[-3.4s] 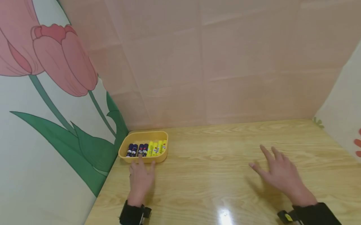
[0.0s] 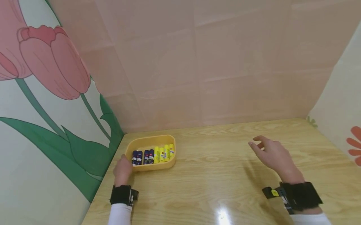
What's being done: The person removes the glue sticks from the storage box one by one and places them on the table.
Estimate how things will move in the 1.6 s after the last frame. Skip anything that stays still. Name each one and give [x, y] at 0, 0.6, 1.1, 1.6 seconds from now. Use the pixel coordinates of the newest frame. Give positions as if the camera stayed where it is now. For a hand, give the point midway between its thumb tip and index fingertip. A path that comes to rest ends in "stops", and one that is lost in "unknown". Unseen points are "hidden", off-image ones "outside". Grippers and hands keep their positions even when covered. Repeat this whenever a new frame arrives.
yellow plastic storage box: [150, 153] [154, 154] [159, 154] [167, 157]
left hand: [134, 159] [138, 161] [142, 162] [150, 164]
right hand: [260, 141] [253, 144] [247, 148] [244, 152]

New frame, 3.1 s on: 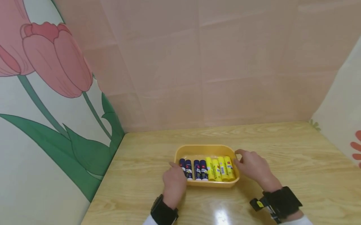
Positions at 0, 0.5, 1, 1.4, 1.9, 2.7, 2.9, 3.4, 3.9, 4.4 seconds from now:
yellow glue stick: [230, 167] [230, 167] [230, 167] [230, 167] [229, 169] [228, 169] [227, 168] [227, 168] [225, 162] [231, 159]
right hand: [245, 158] [244, 159] [241, 157] [235, 163] [233, 165] [233, 163] [232, 164] [231, 160] [231, 154] [235, 149]

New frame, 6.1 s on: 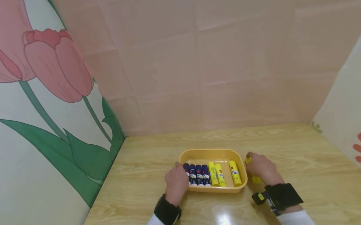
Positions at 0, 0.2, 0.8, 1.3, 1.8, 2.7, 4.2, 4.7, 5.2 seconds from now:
right hand: [257, 161] [257, 161] [259, 161] [259, 161] [260, 160] [246, 165] [239, 171] stops

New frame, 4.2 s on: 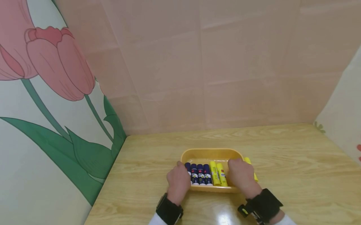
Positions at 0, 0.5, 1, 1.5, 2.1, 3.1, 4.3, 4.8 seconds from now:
yellow glue stick: hidden hidden hidden hidden hidden [232, 168] [235, 163] [246, 158]
right hand: [241, 171] [240, 170] [239, 169] [237, 167] [237, 165] [236, 161] [240, 157] [250, 152]

